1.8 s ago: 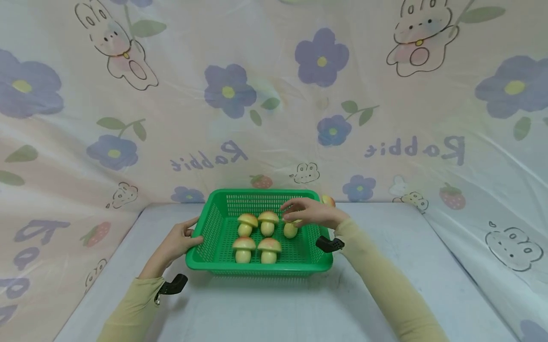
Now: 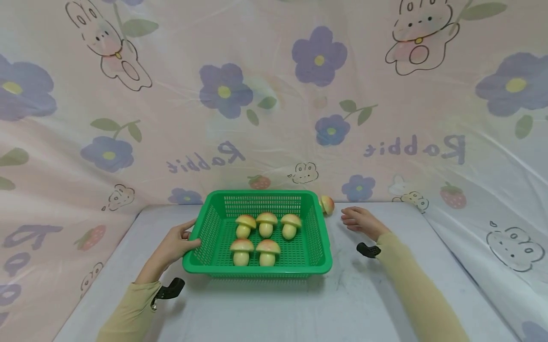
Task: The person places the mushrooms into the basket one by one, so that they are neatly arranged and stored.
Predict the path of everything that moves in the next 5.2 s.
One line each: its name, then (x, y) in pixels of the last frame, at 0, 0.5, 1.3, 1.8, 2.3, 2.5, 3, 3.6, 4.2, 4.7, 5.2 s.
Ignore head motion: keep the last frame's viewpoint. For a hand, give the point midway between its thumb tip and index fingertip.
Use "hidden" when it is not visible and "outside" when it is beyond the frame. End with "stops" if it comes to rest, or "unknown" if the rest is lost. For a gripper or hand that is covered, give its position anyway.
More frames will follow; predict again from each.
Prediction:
yellow toy mushroom with orange cap: (326, 204) (326, 204) (326, 203) (326, 203) (327, 204) (329, 205) (338, 214) (352, 219) (357, 215) (347, 210) (319, 217)
right hand: (347, 212) (343, 205) (334, 201) (330, 203) (330, 204) (333, 206) (343, 213) (360, 218) (364, 215) (354, 210) (325, 216)

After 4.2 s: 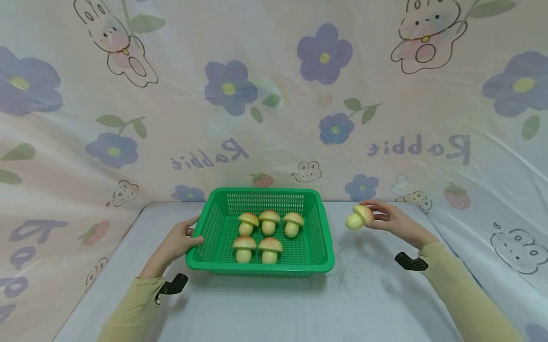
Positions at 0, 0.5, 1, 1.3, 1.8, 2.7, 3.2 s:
yellow toy mushroom with orange cap: (360, 217) (350, 212) (322, 219) (307, 227) (292, 239) (293, 248) (295, 250)
right hand: (367, 215) (357, 211) (328, 217) (311, 224) (293, 236) (294, 245) (295, 248)

